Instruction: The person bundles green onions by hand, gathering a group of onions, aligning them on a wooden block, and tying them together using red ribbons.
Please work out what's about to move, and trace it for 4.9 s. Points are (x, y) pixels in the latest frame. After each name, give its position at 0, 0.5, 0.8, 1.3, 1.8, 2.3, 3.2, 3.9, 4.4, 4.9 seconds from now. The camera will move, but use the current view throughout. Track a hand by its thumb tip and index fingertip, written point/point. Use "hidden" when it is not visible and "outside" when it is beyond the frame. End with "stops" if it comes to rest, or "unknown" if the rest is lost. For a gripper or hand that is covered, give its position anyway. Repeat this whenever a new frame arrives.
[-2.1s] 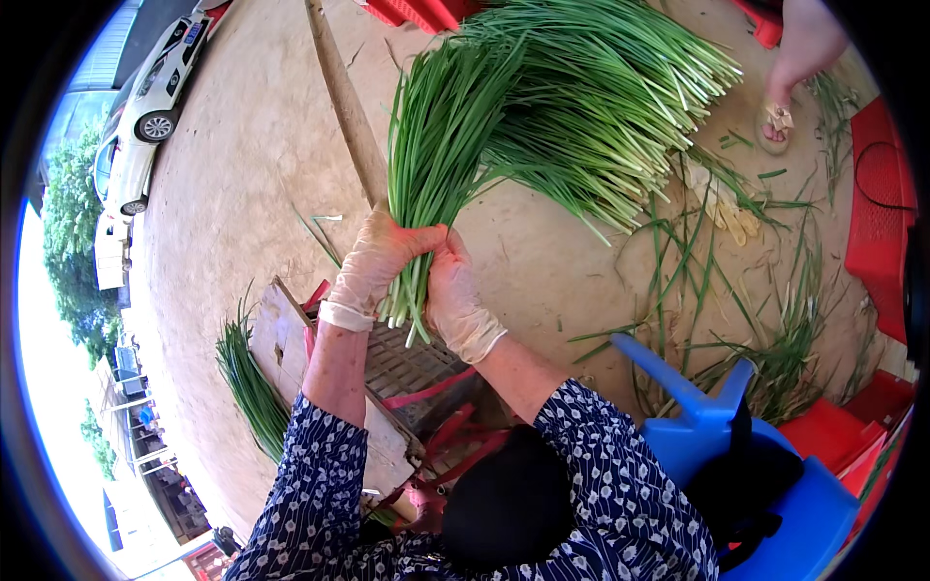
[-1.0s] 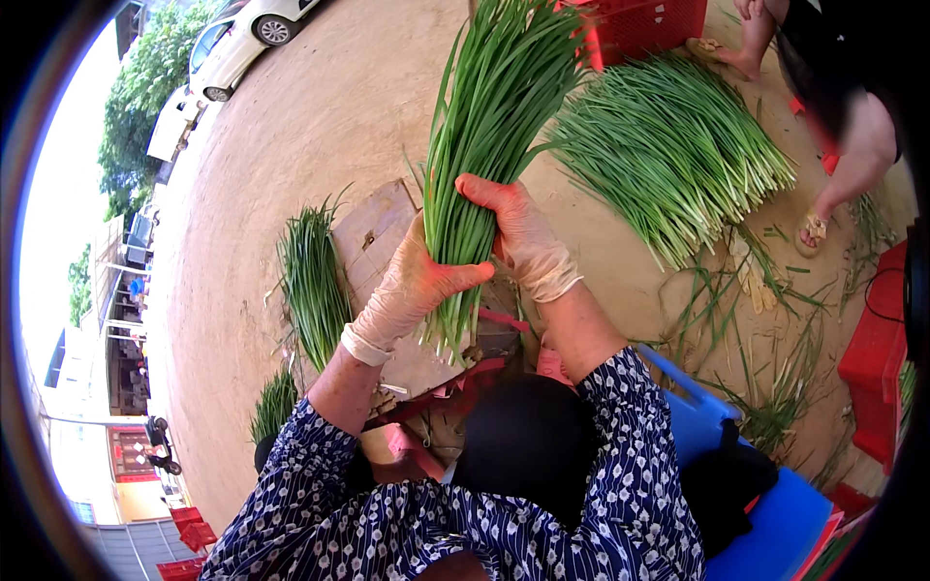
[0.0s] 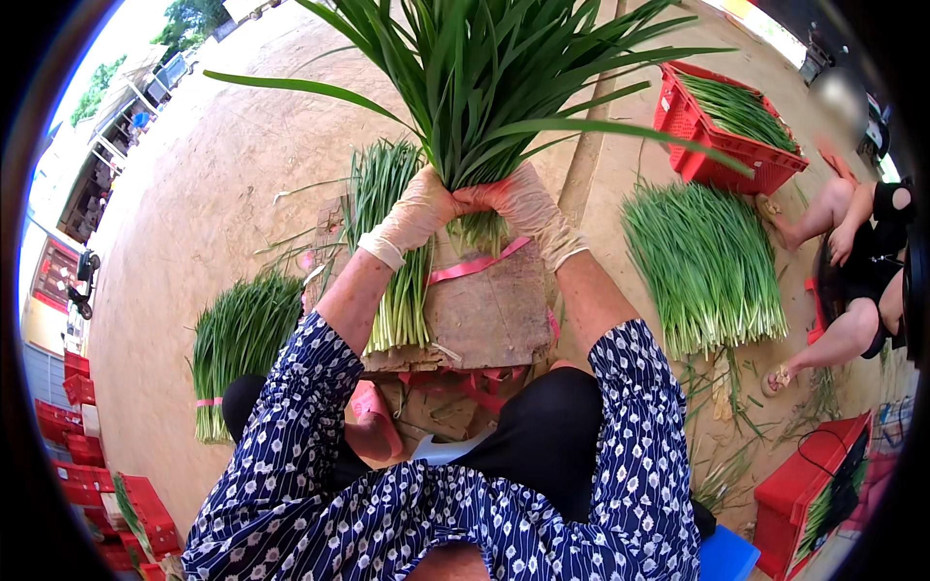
bunch of green onions: (472, 116) (440, 145) (441, 127) (452, 138) (424, 202) (445, 236) (439, 234) stops
left hand: (494, 198)/(488, 162) (467, 180)/(459, 162) (473, 176)/(458, 146) (485, 202)/(464, 160) (458, 214)/(450, 229) (449, 278)/(428, 261) (459, 331)/(467, 321) (429, 274)/(389, 275) (429, 278)/(380, 266) (468, 353)/(464, 359)
right hand: (458, 201)/(461, 163) (433, 154)/(432, 139) (438, 164)/(439, 141) (448, 189)/(447, 161) (429, 191)/(425, 192) (450, 215)/(453, 222) (429, 194)/(433, 204) (430, 265)/(488, 229) (437, 266)/(490, 223) (432, 263)/(488, 220)

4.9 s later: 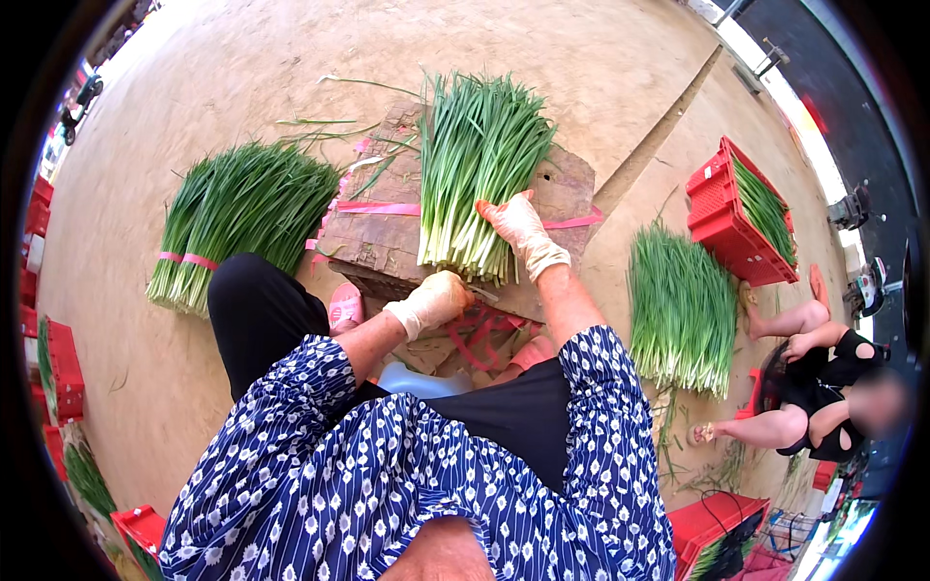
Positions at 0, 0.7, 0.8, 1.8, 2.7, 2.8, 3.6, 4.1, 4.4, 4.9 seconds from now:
left hand: (475, 305)/(467, 309) (476, 283)/(475, 295) (475, 283)/(475, 294) (441, 274)/(450, 278) (456, 408)/(457, 408) (466, 408)/(467, 411) (430, 370)/(427, 363) (437, 278)/(443, 289) (440, 274)/(448, 283) (438, 268)/(446, 277)
right hand: (476, 207)/(539, 192) (477, 213)/(534, 199) (477, 213)/(534, 199) (478, 212)/(526, 200) (530, 199)/(558, 185) (529, 221)/(544, 215) (493, 342)/(487, 323) (490, 336)/(479, 297) (493, 330)/(482, 292) (487, 327)/(470, 286)

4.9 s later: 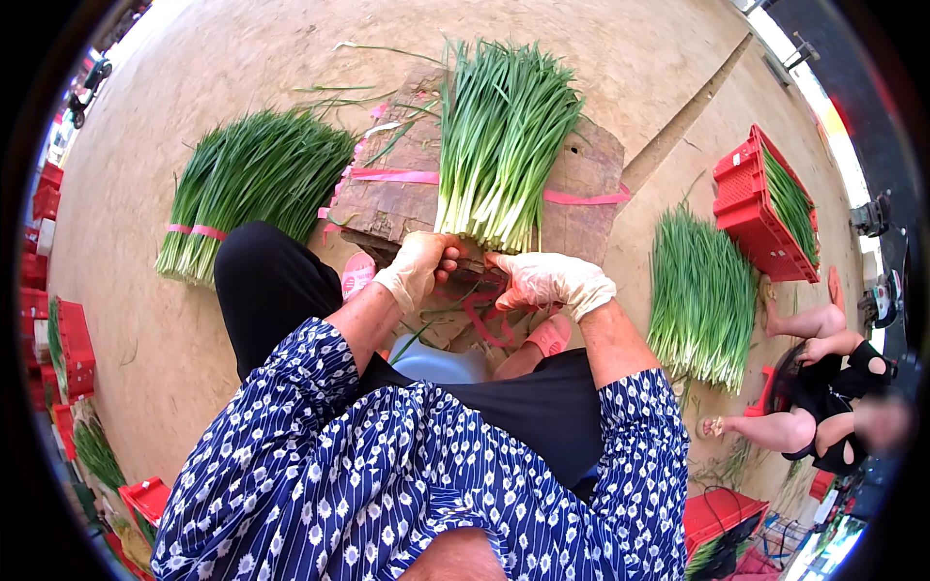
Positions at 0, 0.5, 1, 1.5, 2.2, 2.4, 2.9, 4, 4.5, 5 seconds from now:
bunch of green onions: (525, 151) (525, 151) (525, 151) (525, 151) (521, 146) (493, 135) (511, 143) stops
bunch of green onions: (466, 142) (466, 142) (466, 142) (466, 142) (479, 125) (461, 109) (479, 109) (472, 110) stops
left hand: (455, 242)/(464, 251) (485, 287)/(478, 298) (496, 317)/(483, 324) (467, 285)/(446, 278) (502, 161)/(443, 136) (478, 159)/(425, 137) (475, 142)/(448, 85) (588, 257)/(617, 221) (588, 257)/(614, 226) unknown
right hand: (507, 307)/(490, 262) (518, 310)/(509, 274) (536, 303)/(542, 306) (554, 259)/(562, 273) (484, 205)/(531, 152) (467, 202)/(506, 146) (621, 204)/(638, 190) (663, 348)/(671, 350) (692, 356)/(695, 354) (669, 356)/(695, 359)

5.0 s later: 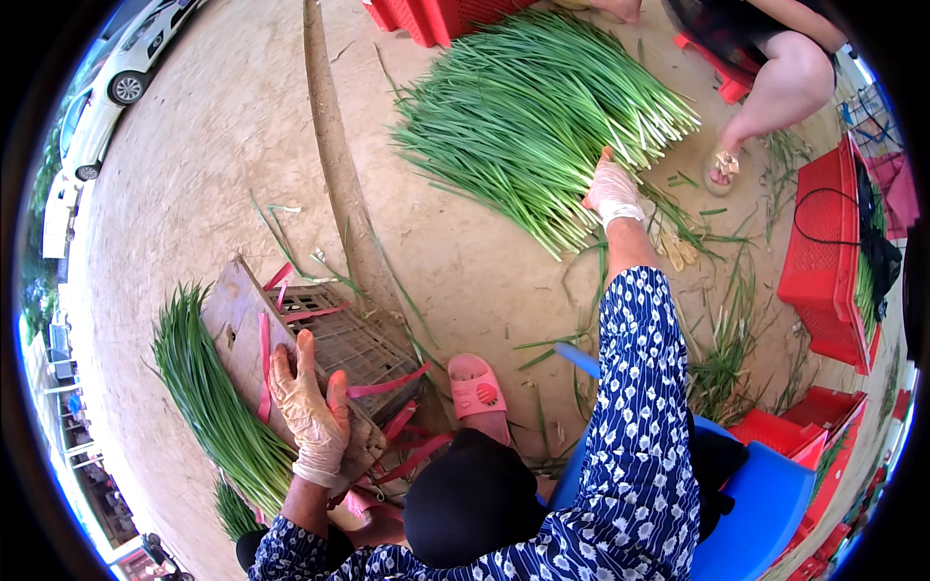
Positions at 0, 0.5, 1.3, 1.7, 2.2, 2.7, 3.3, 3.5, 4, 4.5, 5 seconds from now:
bunch of green onions: hidden (532, 140) (526, 120) (520, 150) (522, 149) (473, 176) (320, 313) (252, 398) outside (216, 561) (131, 464)
right hand: (586, 201)/(610, 157) (579, 194)/(590, 178) (576, 176)/(579, 177) (571, 206)/(572, 201) (563, 198)/(568, 194) (492, 244)/(479, 237) (417, 429)/(391, 396) (417, 516)/(388, 474) outside outside (272, 505)/(243, 470)

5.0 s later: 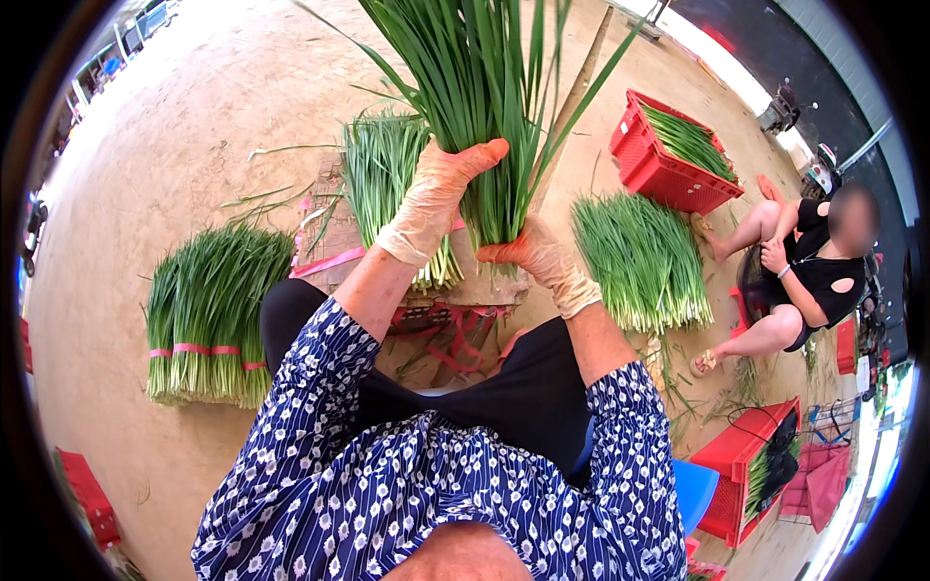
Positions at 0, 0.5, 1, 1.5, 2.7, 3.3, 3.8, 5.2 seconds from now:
bunch of green onions: (487, 123) (527, 149) (557, 161) (602, 190) (419, 171) (418, 202) (417, 196) (435, 203)
left hand: (500, 147)/(497, 124) (533, 193)/(528, 169) (575, 169)/(565, 150) (605, 128)/(578, 95) (425, 182)/(423, 180) (446, 221)/(382, 194) (426, 230)/(387, 198) (428, 226)/(410, 181)
right hand: (478, 255)/(479, 223) (482, 231)/(494, 192) (502, 200)/(523, 160) (584, 183)/(592, 163) (395, 129)/(393, 131) (432, 175)/(455, 159) (397, 210)/(426, 189) (441, 168)/(431, 184)

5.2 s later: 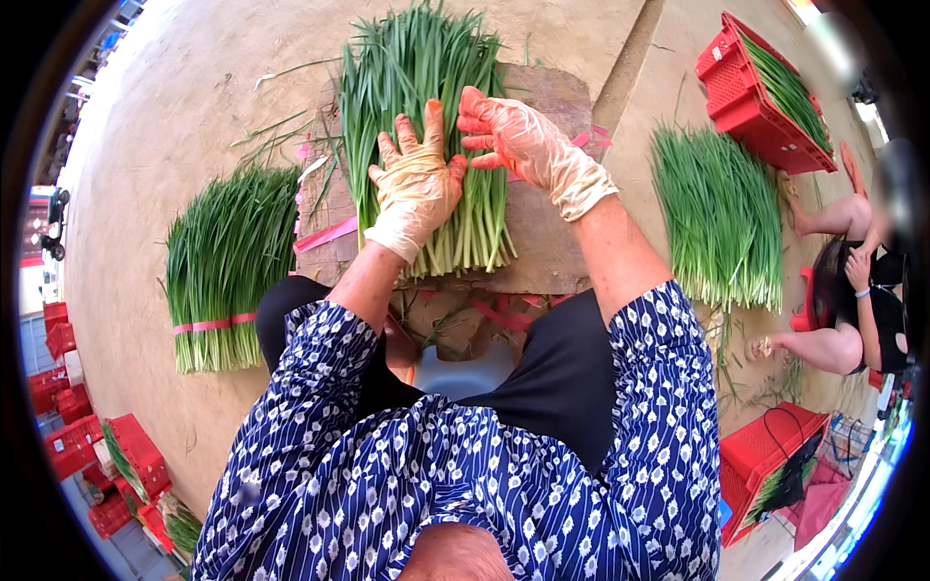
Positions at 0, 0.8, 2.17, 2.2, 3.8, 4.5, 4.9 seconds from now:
bunch of green onions: (443, 153) (462, 136) stops
bunch of green onions: hidden (683, 220) (677, 214) (678, 216) (680, 175) (666, 190) (632, 66)
left hand: (455, 161)/(428, 105) (396, 152)/(378, 91) (383, 143)/(365, 80) (382, 143)/(365, 80) (642, 226)/(649, 147) (576, 260)/(612, 150) (614, 207)/(603, 97)
right hand: (462, 92)/(456, 109) (671, 268)/(712, 274) (664, 262)/(665, 262) (664, 261)/(665, 261) (589, 200)/(607, 166) (688, 193)/(678, 174) (637, 124)/(659, 81)

